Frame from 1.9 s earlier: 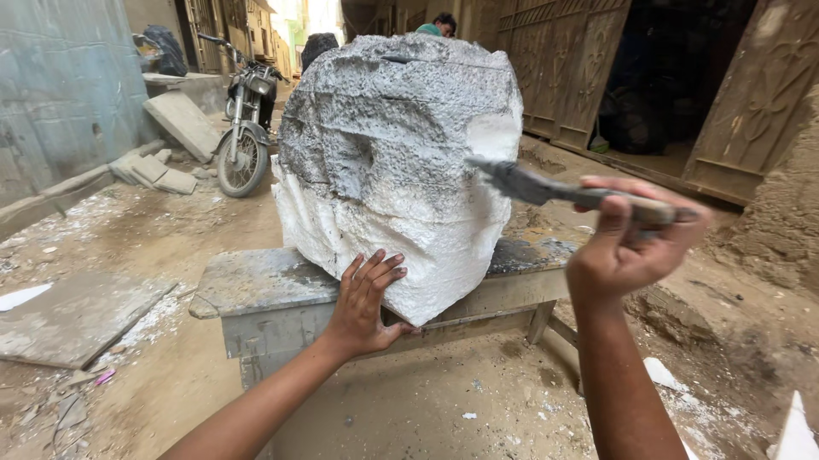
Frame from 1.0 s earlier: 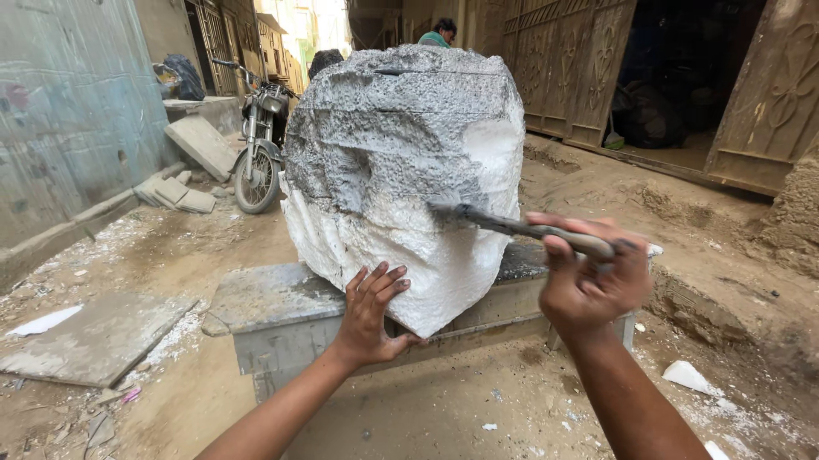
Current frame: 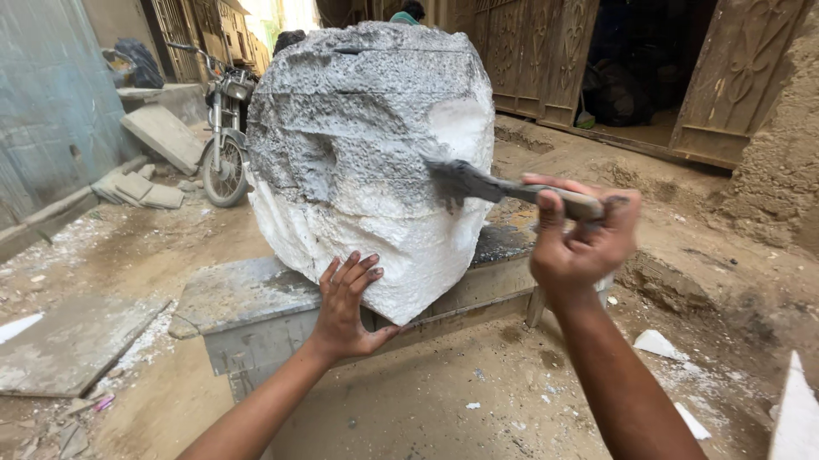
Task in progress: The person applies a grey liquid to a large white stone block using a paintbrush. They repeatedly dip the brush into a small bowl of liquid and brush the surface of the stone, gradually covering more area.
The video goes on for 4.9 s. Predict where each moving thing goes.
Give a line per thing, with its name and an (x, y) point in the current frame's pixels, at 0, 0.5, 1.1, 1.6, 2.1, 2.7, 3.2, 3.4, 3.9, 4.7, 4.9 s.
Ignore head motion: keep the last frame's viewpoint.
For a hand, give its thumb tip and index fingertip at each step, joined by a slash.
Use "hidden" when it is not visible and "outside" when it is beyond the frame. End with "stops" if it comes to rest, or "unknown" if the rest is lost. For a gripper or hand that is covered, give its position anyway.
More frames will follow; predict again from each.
paint-coated flat paintbrush: (512, 189) (455, 178) (277, 142) (227, 98) (224, 126) (223, 141) (183, 126) (174, 117) (183, 144) (385, 204) (416, 207)
left hand: (401, 326)/(380, 275) (398, 329)/(377, 272) (379, 324)/(356, 267) (378, 324)/(356, 268) (378, 325)/(353, 271) (377, 330)/(354, 270) (377, 330)/(353, 272) (378, 330)/(354, 270) (377, 331)/(353, 273) (385, 333)/(364, 277) (392, 333)/(369, 275)
right hand: (555, 190)/(577, 199) (480, 159)/(510, 164) (261, 121)/(291, 109) (210, 105)/(232, 89) (208, 144)/(229, 132) (214, 159)/(225, 144) (164, 139)/(166, 121) (157, 139)/(174, 118) (165, 154)/(193, 147) (416, 176)/(442, 167) (437, 198)/(458, 188)

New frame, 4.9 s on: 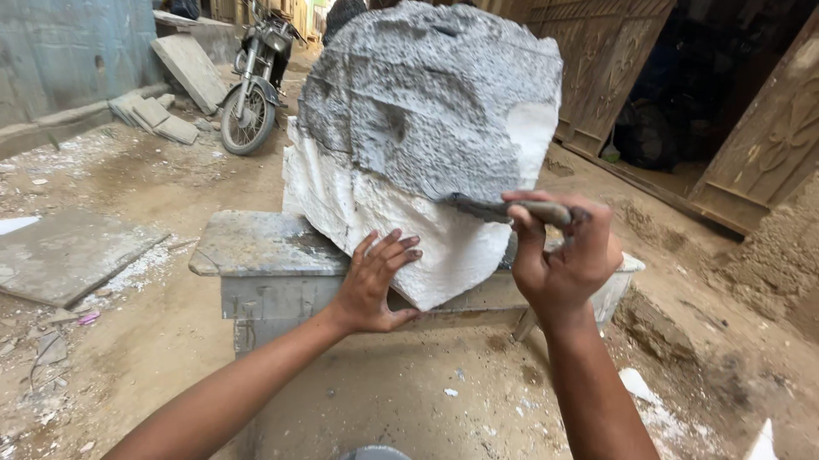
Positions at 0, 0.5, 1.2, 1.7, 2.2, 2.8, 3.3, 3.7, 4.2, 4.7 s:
paint-coated flat paintbrush: (505, 208) (499, 222) (493, 220) (489, 220) (477, 230) (476, 218) (539, 206) (549, 227) (586, 231) (656, 230)
right hand: (526, 205)/(549, 201) (498, 230)/(516, 230) (494, 238)/(515, 229) (500, 243)/(526, 234) (470, 251)/(503, 239) (487, 231)/(502, 226) (592, 226)/(609, 228) (617, 232)/(631, 239) (643, 244)/(656, 252) (698, 257)/(703, 268)

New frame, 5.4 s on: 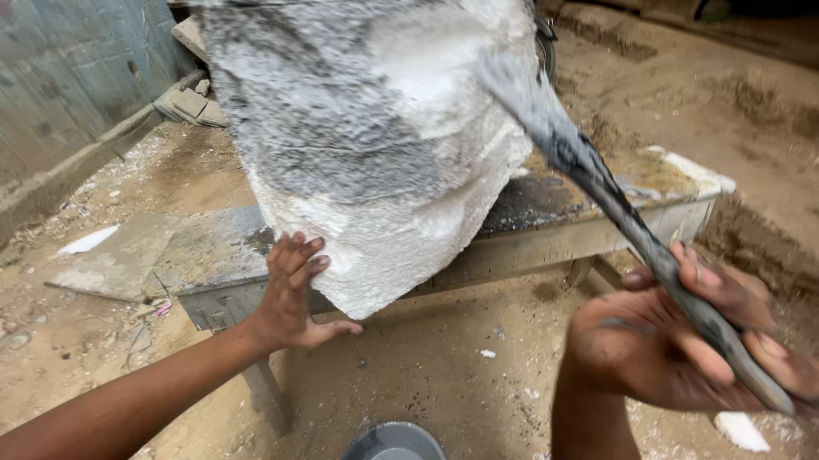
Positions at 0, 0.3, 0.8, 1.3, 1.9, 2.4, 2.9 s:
paint-coated flat paintbrush: (608, 198) (555, 124) (436, 43) (443, 39) (431, 35) (389, 37) (401, 44)
left hand: (361, 327)/(325, 258) (369, 331)/(322, 260) (363, 316)/(316, 263) (343, 317)/(298, 262) (334, 314)/(288, 263) stops
right hand: (715, 341)/(792, 332) (727, 240)/(760, 197) (531, 18)/outside (587, 63)/outside (567, 25)/outside (481, 35)/outside (524, 36)/outside

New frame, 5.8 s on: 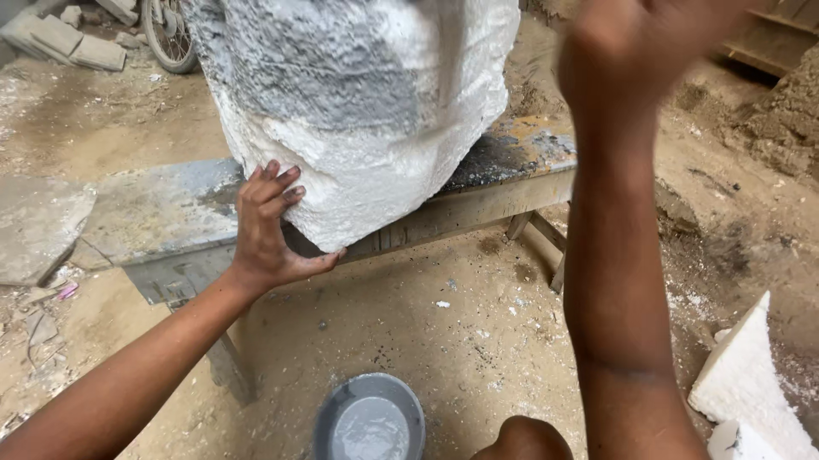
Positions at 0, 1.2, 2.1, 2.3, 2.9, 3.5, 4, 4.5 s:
paint-coated flat paintbrush: hidden (389, 390) (398, 408) (392, 380) (409, 350) (405, 362) (404, 328) (414, 327)
right hand: outside/(617, 24) (366, 392)/(363, 381) (375, 407)/(378, 392) (369, 362)/(379, 354) (397, 314)/(406, 312) (382, 322)/(389, 320) (380, 283)/(382, 288) (395, 293)/(395, 296)

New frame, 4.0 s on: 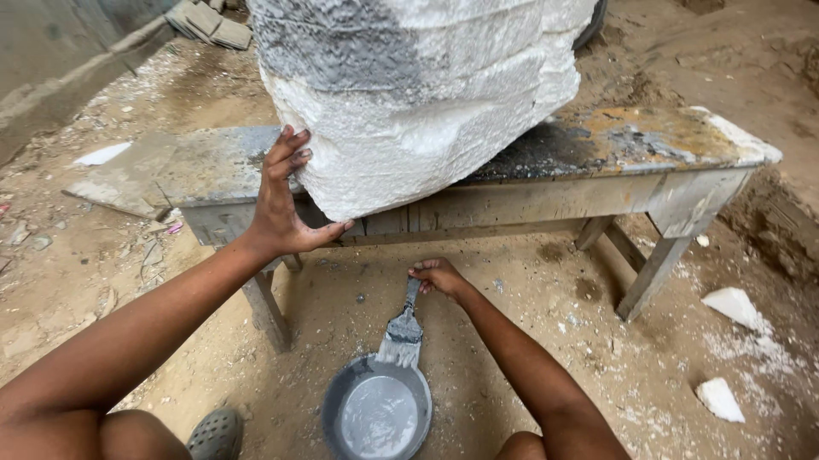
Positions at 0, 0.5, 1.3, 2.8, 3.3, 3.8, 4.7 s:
paint-coated flat paintbrush: (407, 316) (418, 317) (563, 157) hidden hidden outside outside
left hand: (349, 220)/(309, 159) (342, 218)/(301, 158) (276, 217)/(232, 158) (286, 201)/(236, 150) (286, 203)/(238, 152) (286, 204)/(238, 153) (291, 204)/(215, 144)
right hand: (391, 265)/(393, 271) (404, 278)/(406, 282) (783, 79)/(725, 92) unknown

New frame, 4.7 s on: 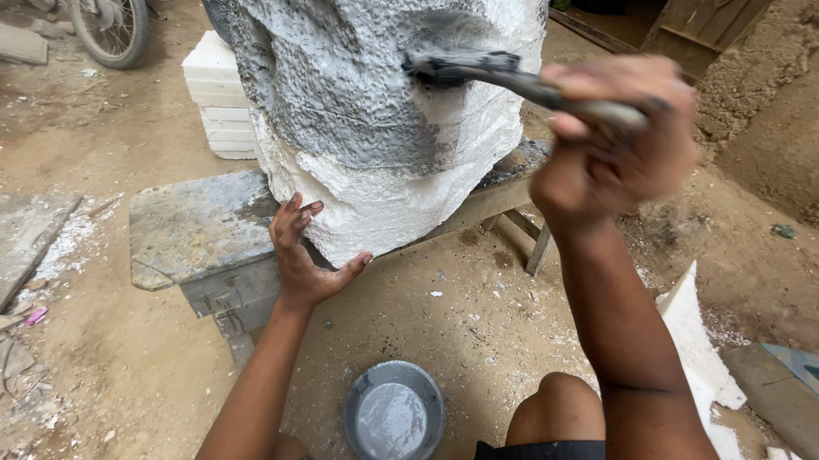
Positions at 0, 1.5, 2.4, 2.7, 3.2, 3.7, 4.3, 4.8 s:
paint-coated flat paintbrush: (518, 80) (546, 125) (546, 183) (560, 197) (525, 176) (602, 128) (527, 140) (555, 145)
left hand: (368, 253)/(311, 215) (368, 256)/(313, 232) (369, 253)/(316, 226) (368, 254)/(314, 225) (366, 253)/(315, 226) (360, 251)/(307, 222) (339, 247)/(286, 217) (342, 243)/(289, 215)
right hand: (564, 94)/(589, 74) (628, 147)/(644, 129) (618, 211)/(617, 217) (639, 225)/(634, 216) (625, 220)/(620, 205) (690, 150)/(685, 142) (629, 163)/(641, 152) (643, 170)/(647, 161)

